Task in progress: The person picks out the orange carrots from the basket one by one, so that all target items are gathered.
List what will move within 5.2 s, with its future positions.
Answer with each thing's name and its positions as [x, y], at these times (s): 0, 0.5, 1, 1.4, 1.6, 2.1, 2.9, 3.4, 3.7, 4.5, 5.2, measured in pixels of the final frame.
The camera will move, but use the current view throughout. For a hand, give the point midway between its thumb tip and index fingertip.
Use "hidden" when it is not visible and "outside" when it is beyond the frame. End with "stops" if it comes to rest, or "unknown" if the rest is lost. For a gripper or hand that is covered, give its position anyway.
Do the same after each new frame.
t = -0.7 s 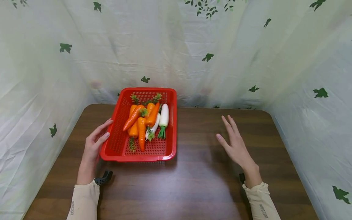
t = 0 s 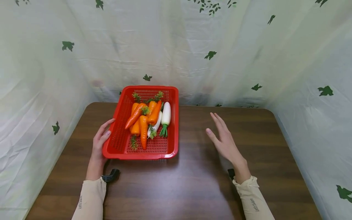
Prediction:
right hand: [204, 121] [194, 114] [183, 110] [178, 107] [173, 106] [164, 104] [152, 105] [150, 107] [147, 112] [147, 113] [151, 110]

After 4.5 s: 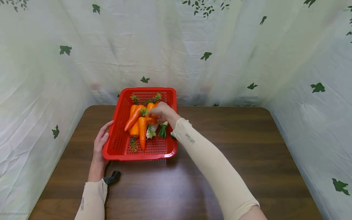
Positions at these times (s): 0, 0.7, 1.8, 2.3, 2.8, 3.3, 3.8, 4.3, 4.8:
orange toy carrot: [152, 117] [156, 111] [185, 107] [194, 118] [197, 125] stops
right hand: [146, 114] [149, 110] [180, 106] [189, 118] [192, 125] [194, 123] [190, 114] [168, 110] [152, 113]

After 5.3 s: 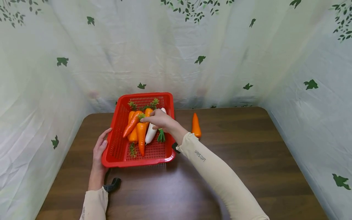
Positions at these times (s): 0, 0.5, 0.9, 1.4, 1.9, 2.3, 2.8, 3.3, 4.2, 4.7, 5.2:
orange toy carrot: [141, 137] [141, 137] [141, 137] [141, 138] [141, 139] [141, 141] [141, 139] [143, 133] [160, 123] [176, 120] [192, 121]
right hand: [140, 119] [137, 120] [134, 120] [131, 125] [134, 129] [134, 129] [135, 125] [137, 120] [154, 109] [172, 104] [188, 108]

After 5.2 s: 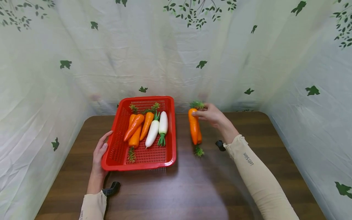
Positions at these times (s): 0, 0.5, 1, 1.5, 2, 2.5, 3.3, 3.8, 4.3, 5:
orange toy carrot: [194, 125] [202, 126] [205, 127] [206, 128] [207, 129] stops
right hand: [189, 112] [196, 114] [201, 115] [202, 117] [203, 118] [211, 115] [195, 102] [174, 99] [156, 103] [143, 110]

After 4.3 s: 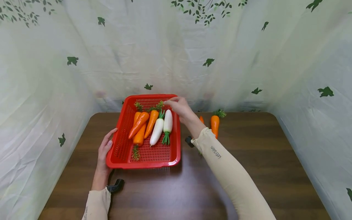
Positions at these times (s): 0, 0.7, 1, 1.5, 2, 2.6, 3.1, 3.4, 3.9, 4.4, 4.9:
orange toy carrot: [139, 125] [139, 125] [139, 125] [139, 125] [137, 125] [134, 124] [135, 123] [139, 123] [143, 122] [148, 120] [162, 119]
right hand: [162, 102] [148, 108] [146, 111] [141, 111] [138, 112] [136, 111] [136, 114] [137, 114] [139, 113] [145, 108] [158, 107]

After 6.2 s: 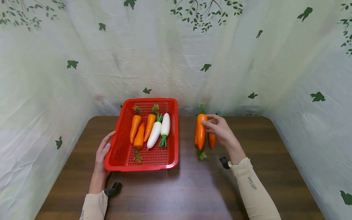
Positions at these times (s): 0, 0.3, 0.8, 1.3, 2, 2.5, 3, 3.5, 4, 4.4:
orange toy carrot: [201, 131] [213, 129] [226, 130] [225, 133] stops
right hand: [198, 119] [210, 118] [222, 119] [222, 125] [225, 126] [228, 119] [217, 114] [194, 111] [175, 108] [167, 109]

